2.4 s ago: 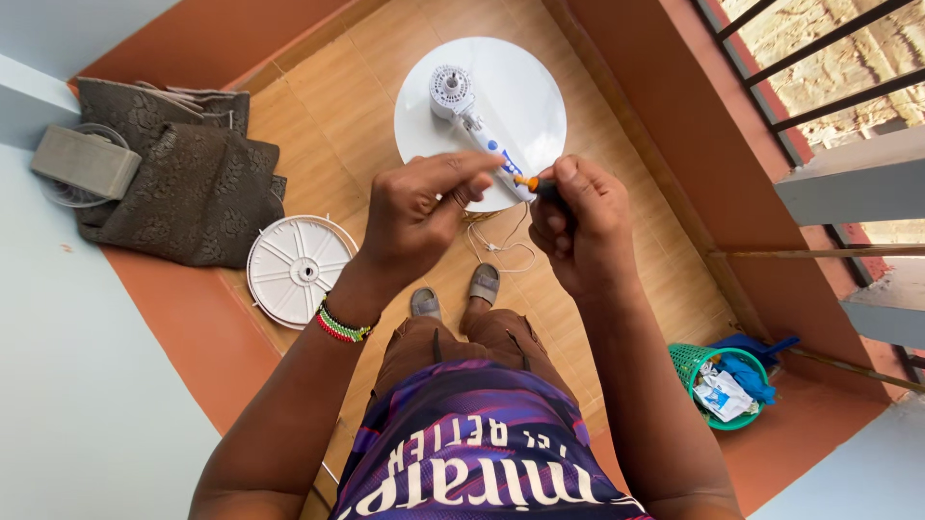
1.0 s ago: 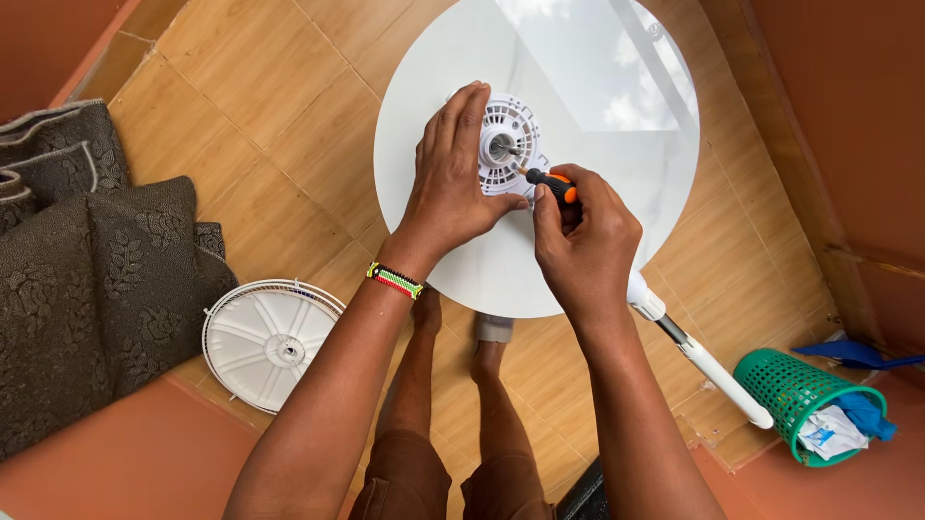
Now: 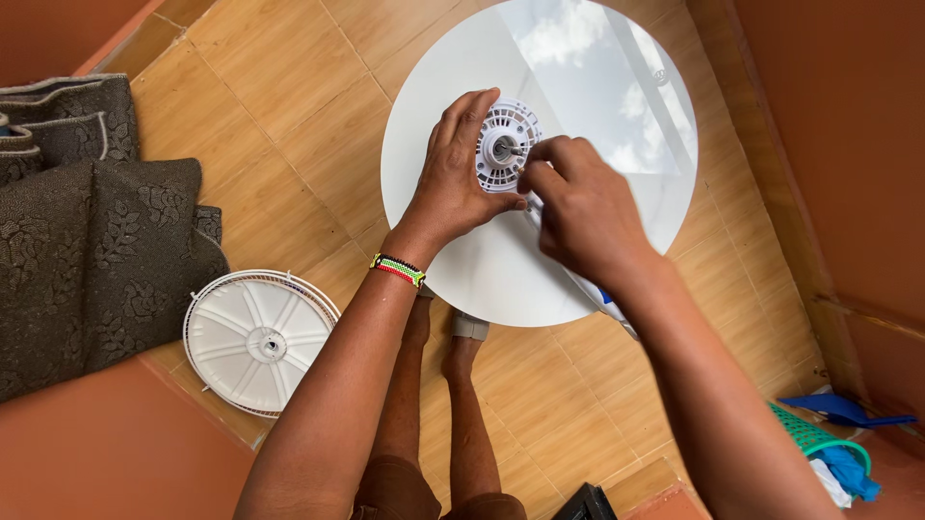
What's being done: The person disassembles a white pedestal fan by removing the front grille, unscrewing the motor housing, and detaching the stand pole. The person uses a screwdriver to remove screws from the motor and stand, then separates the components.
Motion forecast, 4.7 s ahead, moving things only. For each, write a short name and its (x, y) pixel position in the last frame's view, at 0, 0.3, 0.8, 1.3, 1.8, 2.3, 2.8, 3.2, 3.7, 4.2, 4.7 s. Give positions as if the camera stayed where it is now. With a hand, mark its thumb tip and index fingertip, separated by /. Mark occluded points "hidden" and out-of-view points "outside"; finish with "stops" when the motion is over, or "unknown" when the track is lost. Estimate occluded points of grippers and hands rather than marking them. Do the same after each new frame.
orange and black screwdriver: (532, 168) (531, 172) (535, 173) (532, 174) (539, 173) (540, 169) (550, 171) (555, 168) (549, 178) (571, 183) (492, 212)
white pedestal fan body with motor: (504, 149) (500, 151) (499, 152) (500, 150) (502, 147) (503, 146) (501, 145) (503, 145) (503, 145) (482, 122) (482, 122)
small metal screw: hidden hidden hidden hidden hidden hidden hidden hidden hidden (510, 170) (452, 200)
left hand: (523, 212)/(494, 91) (522, 208)/(490, 92) (523, 203)/(488, 88) (521, 205)/(486, 88) (524, 194)/(450, 114) (526, 193)/(449, 124) (521, 191)/(446, 126) (520, 193)/(447, 128) (518, 194)/(448, 128) (502, 194)/(453, 138) (461, 205)/(453, 191)
right hand: (540, 196)/(525, 182) (531, 163)/(558, 156) (521, 175)/(548, 141) (537, 186)/(533, 164) (540, 185)/(540, 161) (532, 171)/(546, 148) (536, 168)/(560, 150) (541, 163)/(573, 160) (523, 168)/(545, 157) (549, 180)/(571, 169) (504, 207)/(509, 206)

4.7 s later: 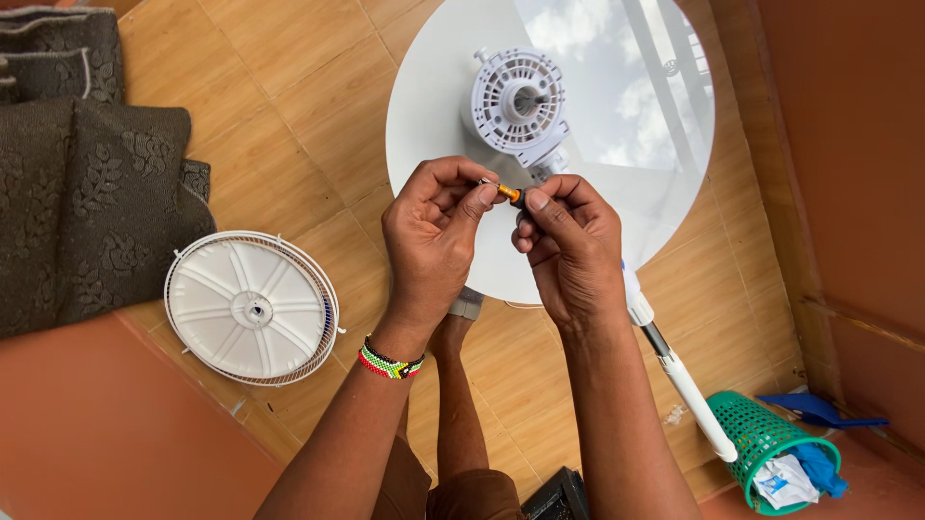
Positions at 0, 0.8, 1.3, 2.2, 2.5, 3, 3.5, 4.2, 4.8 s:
orange and black screwdriver: (522, 198) (495, 200) (534, 198) (604, 119) (594, 124) (564, 122) (565, 123) (584, 115) (575, 123)
white pedestal fan body with motor: (517, 107) (517, 107) (517, 107) (535, 131) stops
small metal screw: (484, 181) (434, 161) (438, 184) stops
left hand: (493, 187)/(486, 171) (439, 160)/(437, 158) (451, 175)/(428, 139) (561, 177)/(521, 74) (562, 172)/(522, 70) (571, 173)/(521, 74) (553, 173)/(528, 76) (549, 174)/(530, 78) (549, 177)/(522, 80)
right hand: (536, 193)/(540, 194) (502, 196)/(510, 195) (540, 210)/(546, 183) (584, 113)/(610, 104) (572, 116)/(605, 142) (594, 145)/(566, 132) (566, 114)/(588, 120) (577, 111)/(599, 79) (580, 121)/(602, 115)

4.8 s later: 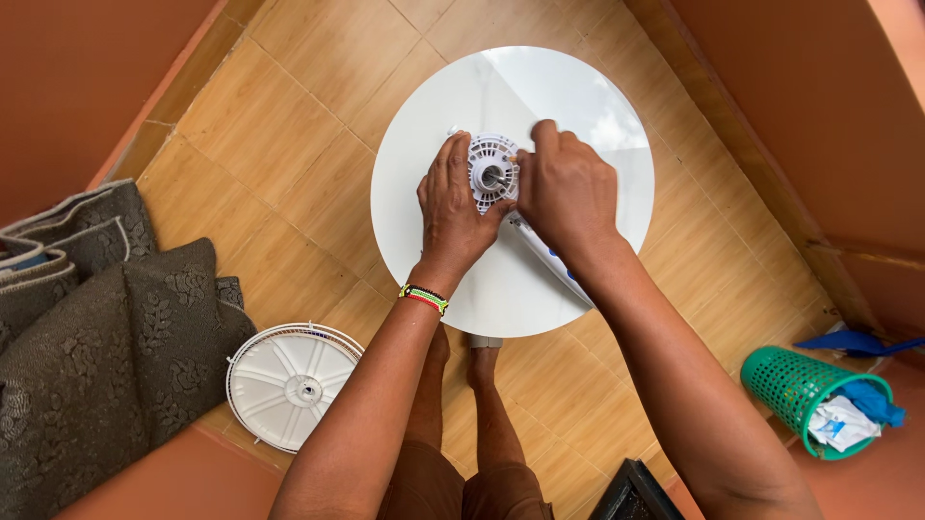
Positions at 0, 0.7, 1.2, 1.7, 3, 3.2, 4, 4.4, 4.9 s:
orange and black screwdriver: (519, 159) (519, 163) (526, 157) (541, 166) (405, 235) (420, 233) (461, 133) (445, 125) (429, 119)
white pedestal fan body with motor: (493, 173) (489, 176) (491, 178) (480, 174) (400, 136) (400, 136) (439, 154) (433, 143) (430, 140)
small metal screw: hidden hidden hidden (486, 168) (341, 233) (360, 239) stops
left hand: (517, 206)/(464, 135) (512, 208)/(464, 140) (511, 209)/(470, 138) (498, 204)/(460, 138) (361, 229)/(361, 225) (363, 236)/(359, 222) (485, 169)/(399, 110) (473, 161)/(408, 111) (470, 158)/(409, 106)
right hand: (522, 156)/(539, 145) (519, 174)/(520, 156) (519, 161)/(527, 147) (541, 169)/(548, 155) (407, 235)/(413, 223) (422, 233)/(429, 222) (448, 138)/(458, 123) (427, 127)/(454, 125) (439, 129)/(418, 120)

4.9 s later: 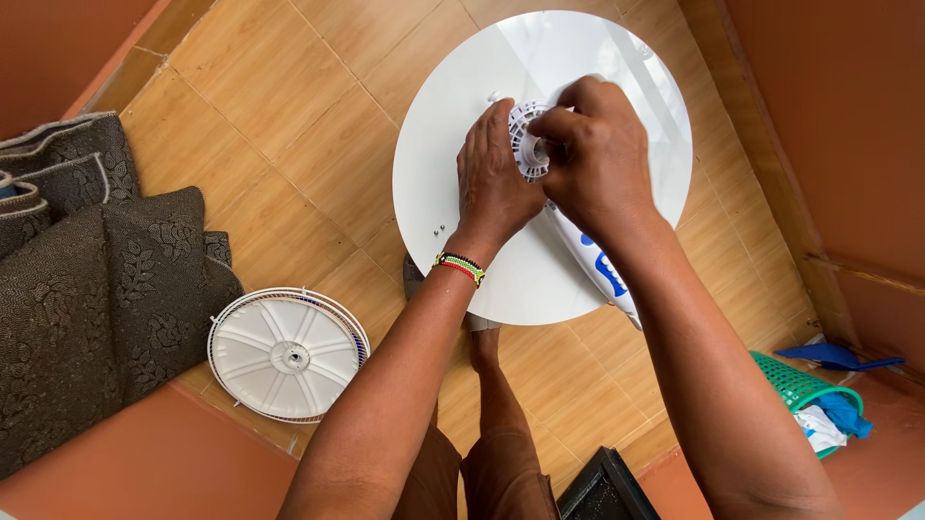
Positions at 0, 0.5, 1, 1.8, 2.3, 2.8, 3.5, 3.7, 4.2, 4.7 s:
orange and black screwdriver: (546, 127) (538, 118) (536, 124) (547, 108) (545, 93) (556, 87) (568, 160) (535, 197) (474, 214) (466, 217)
small metal screw: hidden hidden hidden hidden hidden hidden (500, 162) (475, 190) (394, 229) (405, 216)
left hand: (558, 165)/(508, 99) (561, 168)/(503, 95) (563, 171)/(498, 96) (560, 165)/(488, 86) (563, 169)/(485, 85) (565, 167)/(488, 82) (491, 185)/(478, 136) (476, 203)/(467, 172) (401, 217)/(399, 212) (404, 216)/(412, 207)
right hand: (553, 139)/(534, 127) (528, 117)/(539, 101) (544, 99)/(560, 96) (551, 120)/(538, 104) (542, 102)/(541, 77) (557, 97)/(556, 76) (590, 159)/(591, 145) (565, 198)/(558, 189) (481, 214)/(489, 197) (464, 218)/(476, 204)

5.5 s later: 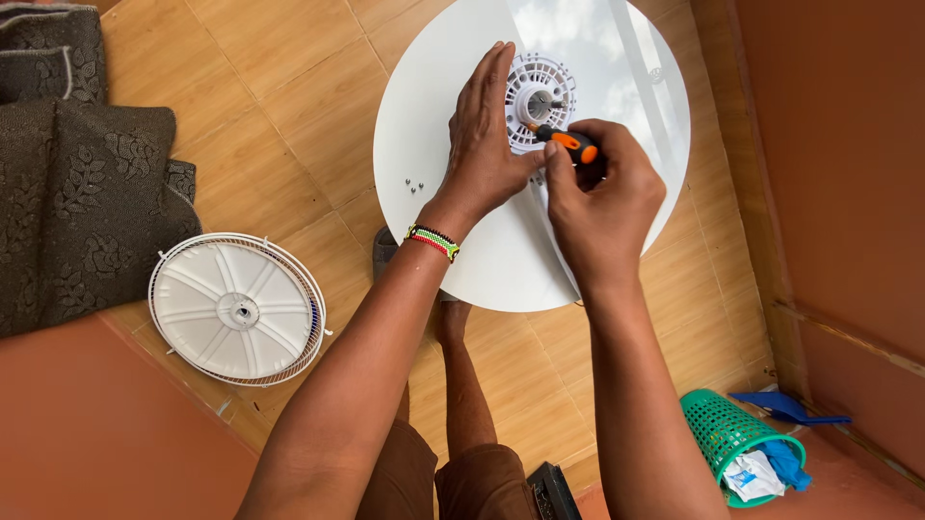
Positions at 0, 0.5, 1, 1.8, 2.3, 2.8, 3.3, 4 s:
orange and black screwdriver: (565, 140) (554, 126) (533, 114) (527, 120) (529, 113) (517, 105) (523, 102) (514, 95)
white pedestal fan body with motor: (536, 105) (540, 98) (538, 92) (528, 94) (527, 86) (526, 82) (521, 85) (516, 76)
left hand: (556, 154)/(508, 43) (556, 136)/(509, 40) (546, 138)/(509, 36) (515, 124)/(515, 106) (527, 132)/(515, 84) (525, 122)/(516, 94) (525, 112)/(508, 97) (525, 104)/(505, 86)
right hand: (553, 145)/(570, 134) (539, 120)/(553, 126) (533, 125)/(549, 112) (520, 138)/(559, 101) (561, 139)/(532, 122) (545, 116)/(520, 93) (525, 102)/(557, 115) (527, 100)/(535, 89)

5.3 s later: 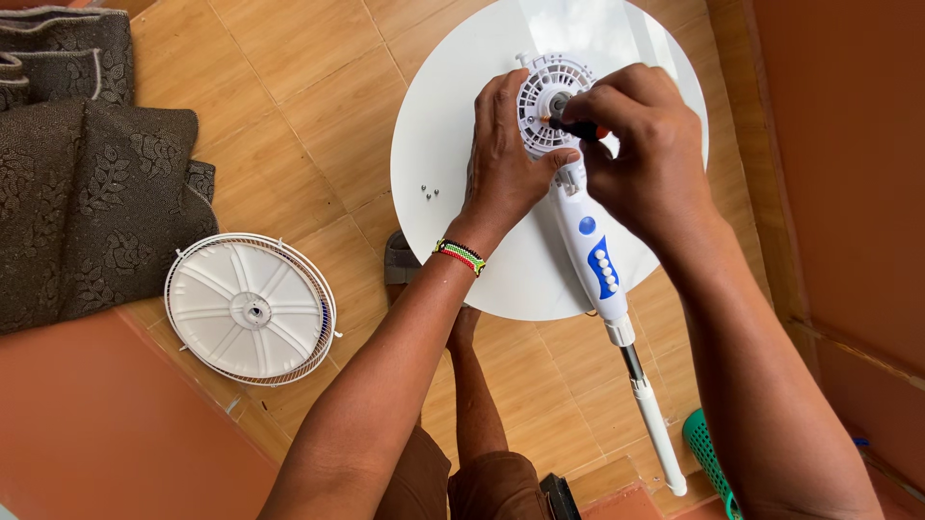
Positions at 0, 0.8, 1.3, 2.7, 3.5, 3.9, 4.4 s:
orange and black screwdriver: (575, 127) (587, 155) (600, 150) (484, 177) (649, 141) (618, 110) (621, 137)
white pedestal fan body with motor: (554, 105) (578, 93) (610, 69) (606, 81) (554, 94) (557, 84) (566, 90)
small metal screw: hidden (518, 132) (551, 135) (426, 164) (395, 181) stops
left hand: (581, 159)/(523, 69) (525, 155)/(524, 110) (564, 120)/(569, 118) (421, 164)/(428, 166) (535, 123)/(477, 107) (513, 100)/(510, 105) (489, 106)/(506, 128)
right hand: (586, 131)/(572, 120) (589, 182)/(619, 142) (584, 175)/(625, 163) (485, 184)/(492, 175) (670, 152)/(648, 148) (636, 118)/(607, 116) (641, 146)/(619, 144)

